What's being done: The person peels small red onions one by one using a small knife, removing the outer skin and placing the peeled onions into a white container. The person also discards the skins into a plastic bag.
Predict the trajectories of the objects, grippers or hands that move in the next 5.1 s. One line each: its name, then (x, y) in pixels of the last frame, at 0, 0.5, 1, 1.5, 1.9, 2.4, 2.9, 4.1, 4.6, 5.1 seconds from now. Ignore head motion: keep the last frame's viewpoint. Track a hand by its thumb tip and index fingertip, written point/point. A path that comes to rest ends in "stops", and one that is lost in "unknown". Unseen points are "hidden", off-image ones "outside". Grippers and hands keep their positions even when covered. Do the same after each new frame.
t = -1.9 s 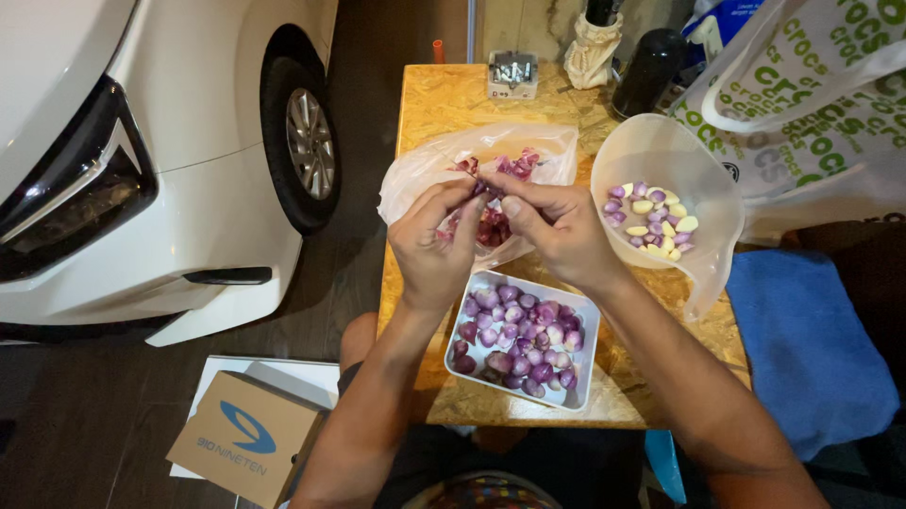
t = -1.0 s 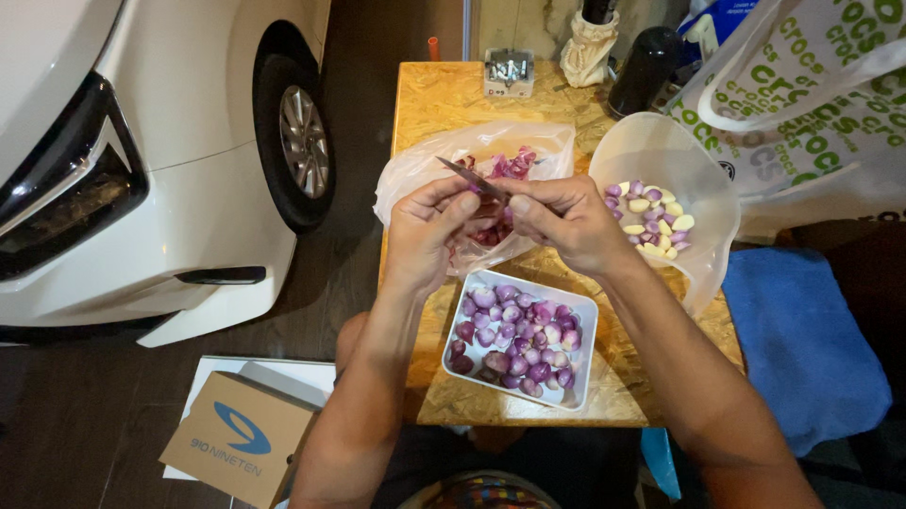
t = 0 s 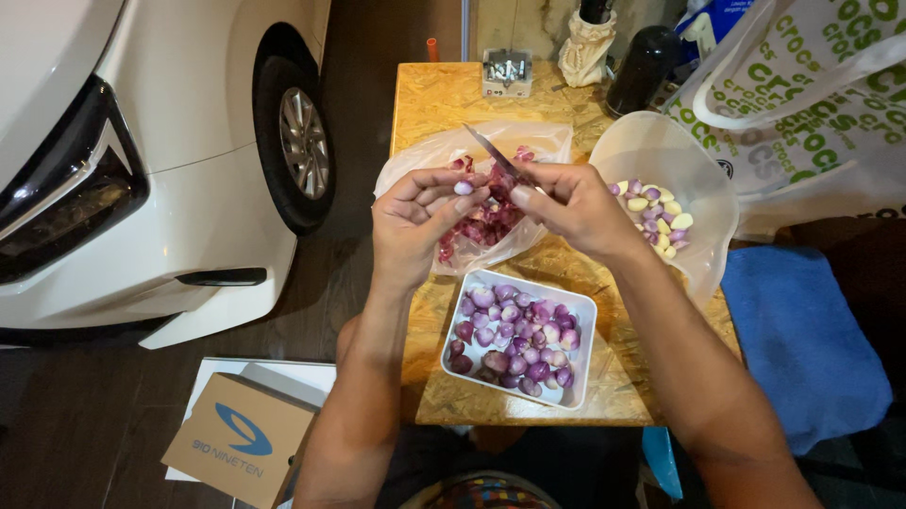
small kitchen knife: (515, 173) (496, 197) (487, 189) (492, 188) (497, 183) (497, 181) (497, 181) (502, 183) (473, 204) (504, 182)
small red onion: (463, 188) (460, 183) (464, 185) (461, 184) (461, 186) (457, 181) (446, 178) (451, 180) hidden hidden
left hand: (461, 201)/(460, 177) (459, 197)/(456, 173) (462, 200)/(460, 174) (458, 194)/(459, 171) (452, 192)/(459, 173) (453, 191)/(455, 165) (446, 192)/(439, 164) (440, 177)/(450, 169) (443, 175)/(467, 199) (475, 207)/(481, 175)
right hand: (517, 195)/(497, 177) (495, 215)/(477, 169) (503, 201)/(478, 178) (511, 196)/(481, 176) (516, 187)/(483, 181) (516, 182)/(488, 185) (515, 181)/(481, 171) (517, 188)/(501, 146) (490, 219)/(470, 185) (511, 186)/(492, 160)

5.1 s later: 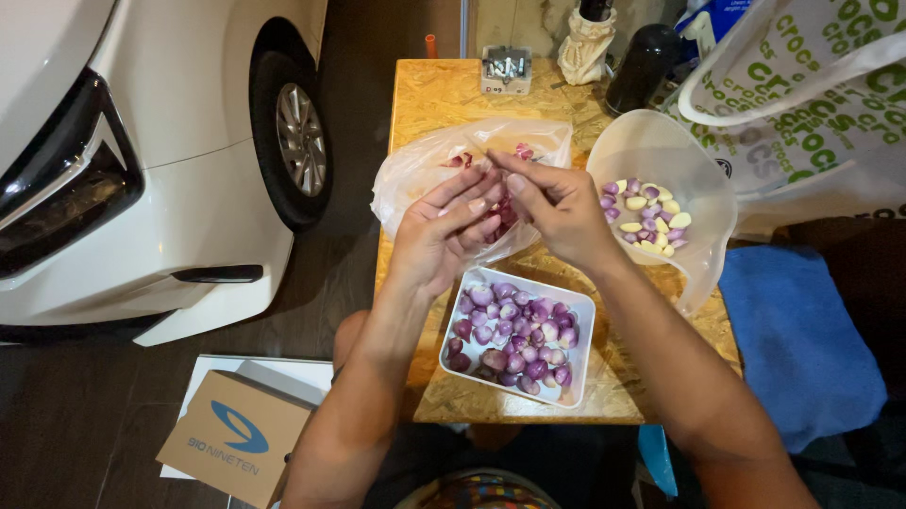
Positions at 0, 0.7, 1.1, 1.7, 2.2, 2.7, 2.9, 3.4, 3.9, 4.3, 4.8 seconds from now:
small kitchen knife: (504, 178) (511, 175) (499, 185) (488, 192) (490, 188) (488, 188) (490, 190) (514, 165) (496, 185) (488, 185) (495, 154)
left hand: (475, 203)/(481, 172) (451, 246)/(463, 236) (469, 331)/(456, 331) (474, 327)/(467, 317) (501, 347)/(501, 340) (493, 323)/(486, 324) (513, 312)/(498, 319) (449, 209)/(435, 186) (452, 340)/(446, 326) (461, 335)/(461, 326) (460, 183)/(465, 163)
right hand: (511, 182)/(493, 156) (505, 186)/(517, 188) (494, 191)/(495, 153) (494, 204)/(506, 151) (497, 208)/(516, 154) (506, 210)/(521, 155) (507, 213)/(521, 159) (499, 186)/(482, 194) (485, 212)/(468, 202) (478, 212)/(470, 202) (508, 177)/(492, 169)

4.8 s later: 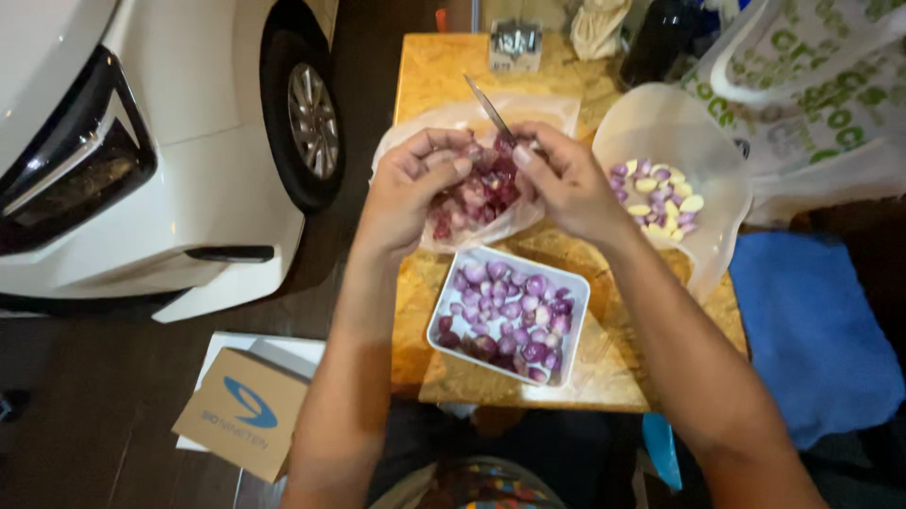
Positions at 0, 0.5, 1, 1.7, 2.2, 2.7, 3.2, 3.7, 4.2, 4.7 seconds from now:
small kitchen knife: (504, 130) (501, 144) (503, 145) (484, 168) (499, 154) (503, 146) (513, 152) (514, 154) (541, 132) (526, 147)
small red onion: (466, 153) (456, 148) (468, 154) (470, 169) (483, 161) (476, 157) (477, 155) (496, 163) (492, 164) (473, 156)
left hand: (465, 160)/(471, 139) (442, 152)/(459, 138) (461, 164)/(473, 144) (462, 168)/(473, 153) (468, 170)/(482, 145) (463, 168)/(482, 142) (461, 162)/(472, 143) (481, 173)/(490, 159) (483, 177)/(488, 144) (463, 160)/(478, 142)
right hand: (517, 155)/(501, 146) (515, 167)/(497, 125) (520, 159)/(495, 133) (502, 187)/(485, 140) (519, 162)/(494, 144) (521, 157)/(499, 141) (519, 170)/(502, 133) (493, 190)/(495, 166) (518, 162)/(513, 159) (521, 169)/(532, 171)

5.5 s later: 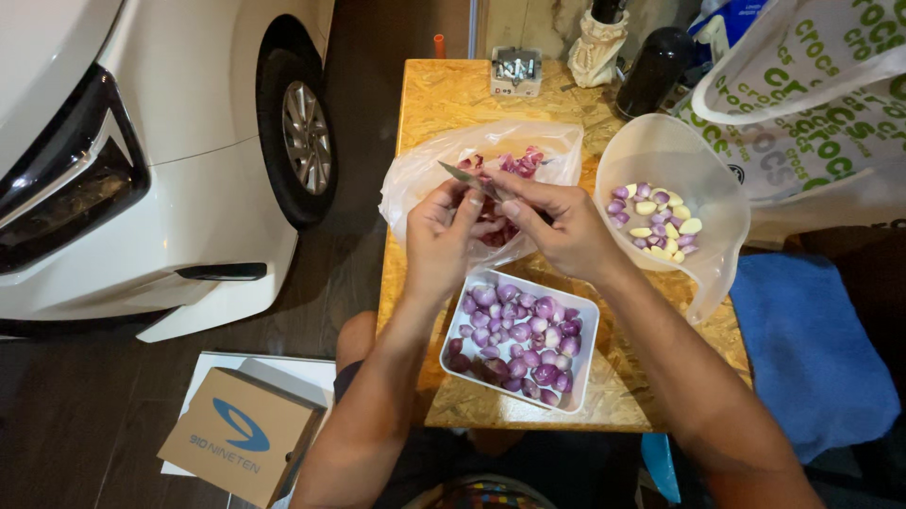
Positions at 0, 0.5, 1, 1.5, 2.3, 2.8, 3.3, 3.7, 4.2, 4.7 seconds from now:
small kitchen knife: (494, 191) (500, 184) (517, 172) (513, 181) (520, 189) (503, 189) (494, 191) (503, 192) (492, 191) (507, 189)
left hand: (474, 195)/(485, 182) (471, 196)/(488, 170) (470, 196)/(488, 187) (456, 184)/(478, 175) (466, 189)/(478, 170) (459, 185)/(479, 169) (462, 186)/(478, 180) (463, 188)/(481, 175) (464, 190)/(477, 180) (460, 188)/(478, 164)
right hand: (508, 208)/(491, 171) (521, 192)/(497, 187) (534, 177)/(506, 174) (518, 194)/(505, 167) (510, 204)/(508, 196) (514, 205)/(504, 158) (508, 208)/(491, 171) (513, 214)/(496, 170) (509, 208)/(493, 171) (515, 211)/(500, 167)

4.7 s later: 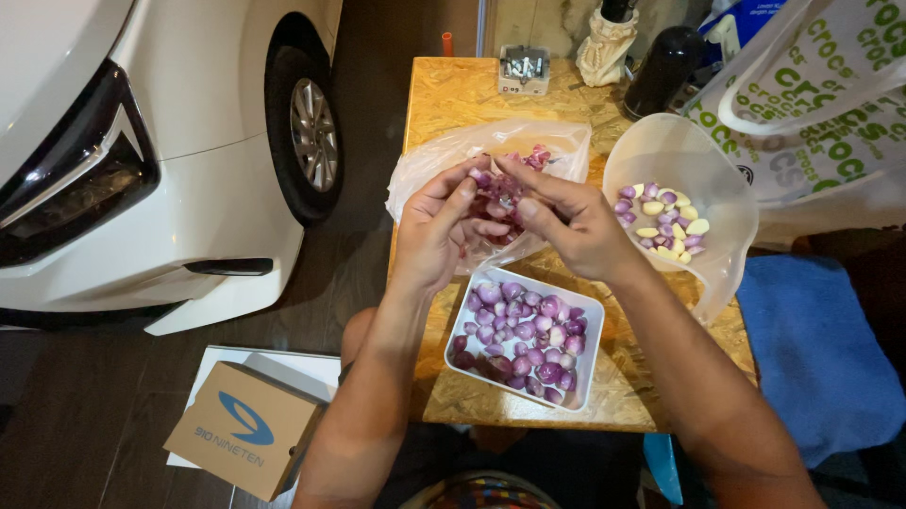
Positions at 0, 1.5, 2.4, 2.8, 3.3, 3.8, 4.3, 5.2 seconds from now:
small kitchen knife: (515, 187) (513, 184) (508, 194) (513, 181) (519, 182) (494, 189) (519, 168) (518, 179)
left hand: (467, 185)/(486, 161) (471, 189)/(487, 163) (474, 192)/(482, 170) (479, 196)/(491, 179) (463, 180)/(476, 166) (469, 185)/(482, 177) (466, 182)/(481, 166) (470, 184)/(485, 173)
right hand: (523, 209)/(508, 164) (532, 196)/(504, 176) (515, 206)/(494, 179) (529, 196)/(509, 175) (520, 201)/(508, 149) (515, 206)/(496, 173) (533, 185)/(514, 159) (522, 189)/(507, 159)

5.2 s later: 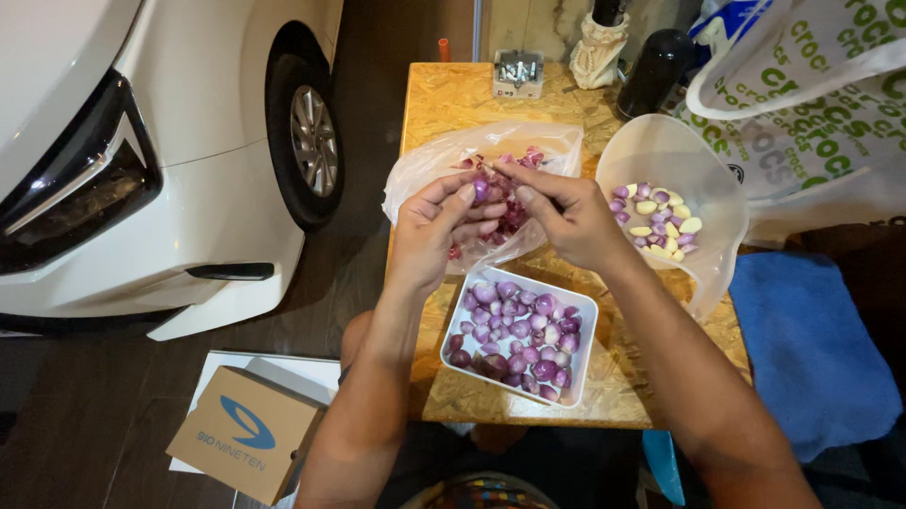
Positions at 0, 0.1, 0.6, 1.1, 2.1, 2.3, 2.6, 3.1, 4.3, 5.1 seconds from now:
small kitchen knife: (512, 184) (514, 179) (494, 196) (507, 175) (501, 183) (505, 181) (514, 174) (518, 180) (486, 200) (515, 179)
left hand: (465, 189)/(481, 179) (465, 189)/(477, 176) (464, 190)/(474, 185) (464, 191)/(478, 172) (460, 190)/(472, 176) (462, 194)/(470, 177) (473, 206)/(470, 178) (445, 184)/(462, 168) (456, 194)/(466, 170) (464, 196)/(474, 177)
right hand: (516, 193)/(501, 164) (522, 190)/(505, 161) (506, 214)/(488, 176) (519, 192)/(503, 165) (518, 197)/(496, 174) (522, 195)/(500, 173) (529, 186)/(506, 167) (514, 196)/(501, 158) (504, 217)/(486, 173) (521, 190)/(502, 164)

